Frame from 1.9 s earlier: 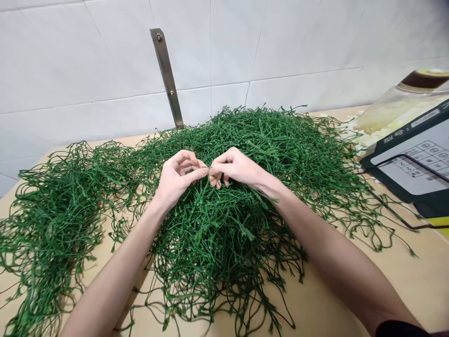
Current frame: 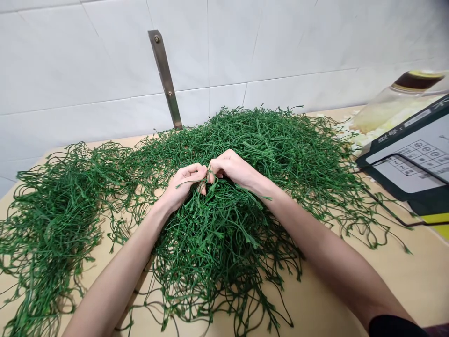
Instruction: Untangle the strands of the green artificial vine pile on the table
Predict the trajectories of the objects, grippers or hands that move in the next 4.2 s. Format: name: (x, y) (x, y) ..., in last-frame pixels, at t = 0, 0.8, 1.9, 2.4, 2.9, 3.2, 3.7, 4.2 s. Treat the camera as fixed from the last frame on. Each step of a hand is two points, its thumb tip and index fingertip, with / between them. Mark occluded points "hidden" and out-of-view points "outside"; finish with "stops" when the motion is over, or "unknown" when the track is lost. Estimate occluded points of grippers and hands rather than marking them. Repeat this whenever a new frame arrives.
left hand: (211, 169)/(205, 180) (205, 165)/(199, 168) (209, 166)/(204, 176) (204, 163)/(194, 174) (207, 166)/(198, 174) (213, 168)/(204, 179) (211, 166)/(200, 175) (205, 161)/(195, 173)
right hand: (212, 170)/(211, 182) (210, 167)/(208, 180) (206, 164)/(209, 178) (203, 163)/(205, 174) (206, 167)/(213, 179) (209, 164)/(220, 177) (208, 165)/(214, 179) (213, 169)/(211, 176)

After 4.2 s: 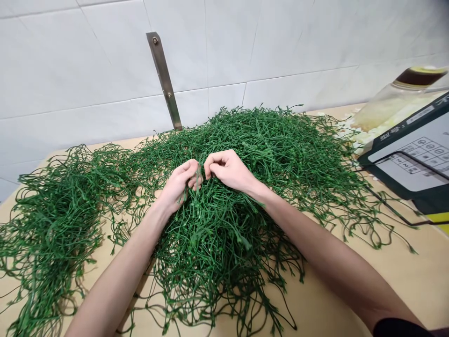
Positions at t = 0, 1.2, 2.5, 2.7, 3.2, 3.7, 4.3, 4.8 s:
green artificial vine sprig: (199, 178) (204, 177) (206, 183) (208, 184) (206, 183) (198, 180) (198, 181) (203, 182)
left hand: (204, 162)/(195, 174) (208, 167)/(202, 174) (214, 167)/(202, 182) (216, 169)/(203, 184) (210, 164)/(200, 177) (204, 155)/(192, 178) (204, 155)/(193, 179) (210, 161)/(197, 176)
right hand: (212, 170)/(210, 177) (203, 167)/(209, 177) (207, 173)/(211, 188) (210, 171)/(213, 189) (210, 173)/(210, 185) (198, 168)/(202, 173) (202, 171)/(206, 185) (207, 170)/(215, 182)

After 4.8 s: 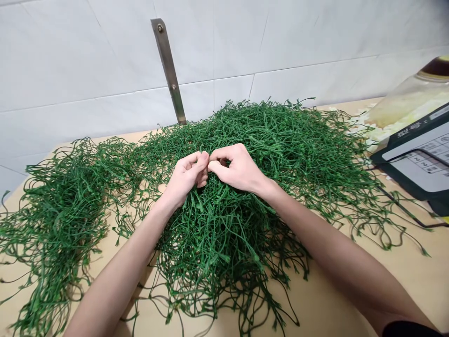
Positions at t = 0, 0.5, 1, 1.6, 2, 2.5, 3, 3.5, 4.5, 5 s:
green artificial vine sprig: (208, 176) (202, 180) (195, 174) (213, 135) (211, 161) (215, 161) (214, 170) (216, 175) (212, 177) (211, 177)
left hand: (216, 155)/(201, 171) (201, 143)/(199, 168) (186, 133)/(193, 147) (201, 147)/(197, 138) (211, 156)/(203, 146) (205, 153)/(206, 151) (213, 162)/(210, 163) (218, 163)/(210, 164) (217, 168)/(205, 175) (216, 165)/(208, 173)
right hand: (212, 164)/(220, 176) (218, 163)/(209, 173) (197, 176)/(201, 181) (212, 137)/(217, 134) (204, 159)/(213, 153) (208, 141)/(212, 155) (203, 159)/(214, 160) (214, 162)/(219, 176) (214, 170)/(219, 185) (215, 168)/(216, 183)

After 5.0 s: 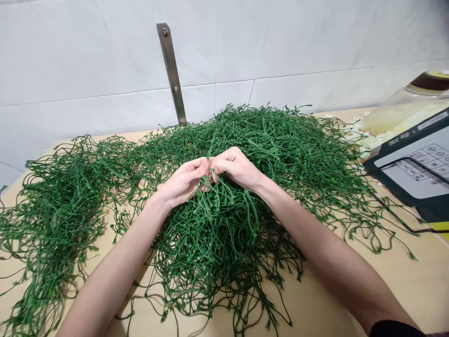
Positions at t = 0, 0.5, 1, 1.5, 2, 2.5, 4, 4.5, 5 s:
green artificial vine sprig: (210, 178) (209, 174) (201, 172) (210, 170) (208, 171) (203, 172) (194, 160) (197, 166) (196, 166)
left hand: (216, 166)/(207, 174) (215, 157)/(203, 167) (209, 152)/(205, 163) (212, 160)/(206, 161) (213, 156)/(199, 176) (207, 150)/(192, 179) (203, 146)/(204, 149) (205, 150)/(195, 157) (200, 143)/(187, 154)
right hand: (215, 169)/(215, 183) (207, 158)/(220, 174) (205, 166)/(209, 171) (210, 159)/(211, 171) (208, 160)/(219, 175) (198, 164)/(229, 170) (208, 144)/(207, 146) (200, 167)/(204, 166) (209, 146)/(220, 153)

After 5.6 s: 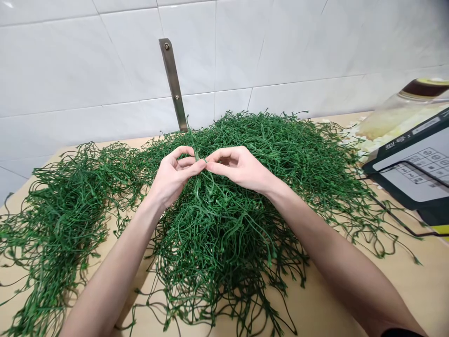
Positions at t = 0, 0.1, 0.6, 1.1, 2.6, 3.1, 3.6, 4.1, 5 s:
green artificial vine sprig: (201, 171) (201, 171) (203, 172) (207, 173) (205, 171) (202, 181) (199, 166) stops
left hand: (208, 161)/(194, 157) (208, 165)/(194, 156) (210, 169)/(205, 160) (210, 170)/(197, 168) (206, 149)/(201, 195) (210, 153)/(191, 177) (199, 150)/(210, 161) (208, 156)/(201, 160) (206, 157)/(196, 160)
right hand: (205, 169)/(207, 173) (205, 169)/(208, 171) (209, 167)/(210, 148) (207, 170)/(206, 158) (206, 156)/(217, 194) (193, 171)/(220, 184) (214, 142)/(212, 159) (203, 169)/(204, 173) (204, 168)/(207, 170)

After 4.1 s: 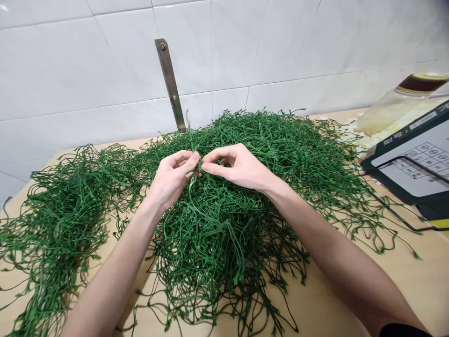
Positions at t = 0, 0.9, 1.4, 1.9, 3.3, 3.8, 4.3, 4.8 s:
left hand: (205, 156)/(199, 160) (204, 157)/(194, 160) (209, 167)/(198, 161) (212, 177)/(188, 182) (203, 154)/(182, 178) (197, 147)/(202, 160) (204, 153)/(206, 153) (201, 158)/(203, 153)
right hand: (201, 169)/(202, 173) (202, 168)/(205, 170) (206, 169)/(203, 164) (209, 170)/(205, 175) (199, 168)/(231, 168) (211, 143)/(211, 153) (199, 174)/(201, 179) (209, 163)/(206, 161)

